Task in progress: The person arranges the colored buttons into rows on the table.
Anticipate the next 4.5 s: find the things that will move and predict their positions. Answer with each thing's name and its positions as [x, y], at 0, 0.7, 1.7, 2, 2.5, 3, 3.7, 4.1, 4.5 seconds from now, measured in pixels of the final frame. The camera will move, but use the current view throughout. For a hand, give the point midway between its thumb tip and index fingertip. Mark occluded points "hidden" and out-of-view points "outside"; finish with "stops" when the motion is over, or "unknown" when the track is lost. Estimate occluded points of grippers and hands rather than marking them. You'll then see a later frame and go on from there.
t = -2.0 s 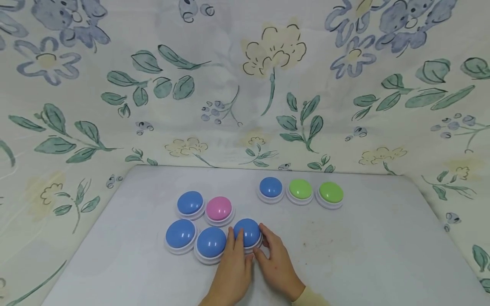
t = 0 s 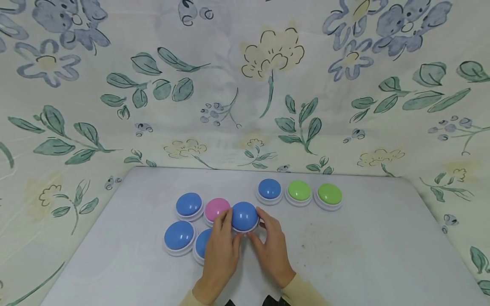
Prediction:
blue button with white base: [244, 218] [241, 204] [245, 189] stops
left hand: [224, 219] [221, 206] [226, 190] [225, 187] stops
right hand: [240, 218] [237, 206] [241, 191] [238, 188] [237, 188] [235, 191] stops

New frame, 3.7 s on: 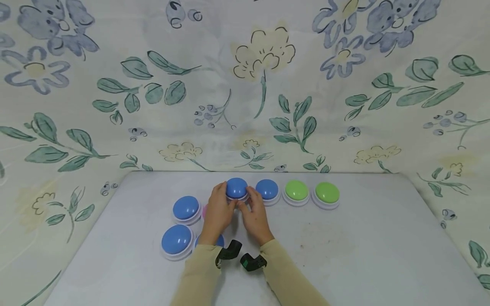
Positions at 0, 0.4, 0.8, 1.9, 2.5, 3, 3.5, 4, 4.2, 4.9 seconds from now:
pink button with white base: [206, 212] [206, 212] [206, 212] [206, 212] [206, 212] [206, 212] [206, 212] [216, 216] stops
left hand: [219, 189] [221, 189] [221, 188] [221, 190] [211, 187] [202, 190] [194, 199] [196, 205] [196, 208] [195, 210]

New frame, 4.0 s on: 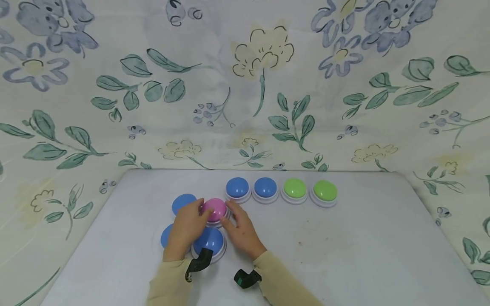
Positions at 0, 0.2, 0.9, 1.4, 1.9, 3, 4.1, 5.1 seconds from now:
pink button with white base: [216, 212] [216, 212] [215, 212] [214, 212] [216, 208] [240, 209] [277, 218] [309, 222]
left hand: [195, 203] [195, 205] [194, 208] [190, 207] [195, 206] [222, 204] [258, 213] [289, 217]
right hand: [213, 207] [212, 208] [212, 211] [212, 211] [214, 208] [237, 204] [273, 214] [305, 221]

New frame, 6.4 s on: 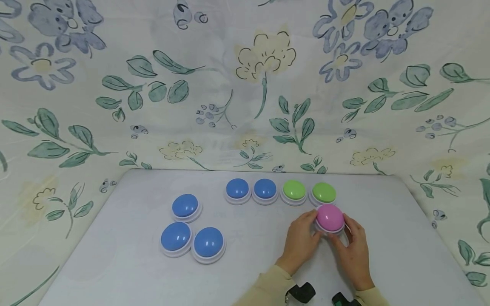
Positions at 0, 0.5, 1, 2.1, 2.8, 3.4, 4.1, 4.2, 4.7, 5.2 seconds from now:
left hand: [305, 219] [308, 221] [308, 223] [308, 222] [290, 214] [253, 212] [210, 221] [205, 223] [190, 231] [191, 238]
right hand: [321, 223] [326, 224] [328, 225] [330, 223] [328, 221] [299, 214] [253, 219] [248, 221] [225, 230] [217, 234]

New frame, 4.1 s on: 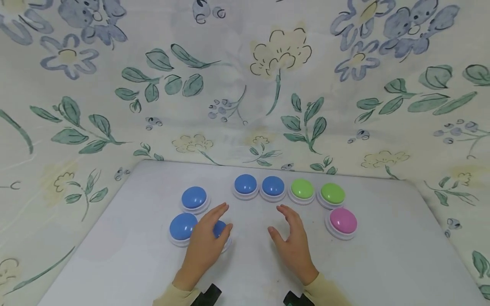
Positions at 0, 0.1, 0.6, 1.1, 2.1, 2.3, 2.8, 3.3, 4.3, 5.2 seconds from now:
blue button with white base: [217, 234] [217, 234] [217, 234] [217, 234] [218, 237] [219, 237] [223, 234] [229, 232] [251, 227] [269, 221]
left hand: [218, 214] [214, 216] [198, 223] [199, 230] [198, 237] [199, 237] [204, 235] [211, 232] [231, 226] [249, 220]
right hand: [261, 215] [255, 217] [233, 224] [224, 227] [215, 235] [216, 233] [220, 231] [227, 230] [246, 224] [264, 217]

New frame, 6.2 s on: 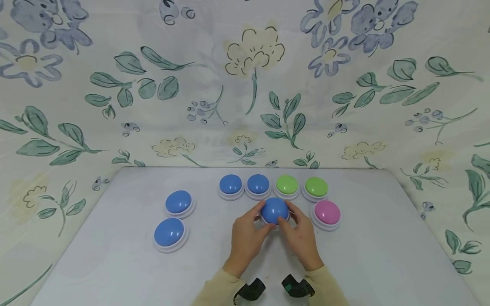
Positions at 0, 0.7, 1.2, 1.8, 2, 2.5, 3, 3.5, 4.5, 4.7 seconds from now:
blue button with white base: [275, 212] [285, 212] [290, 212] stops
left hand: [257, 211] [267, 210] [271, 210] [273, 210] [273, 210] [273, 209] [272, 209] [265, 204] [223, 205] [213, 207]
right hand: [270, 207] [281, 207] [286, 207] [287, 208] [287, 207] [286, 206] [284, 206] [278, 206] [243, 209] [233, 210]

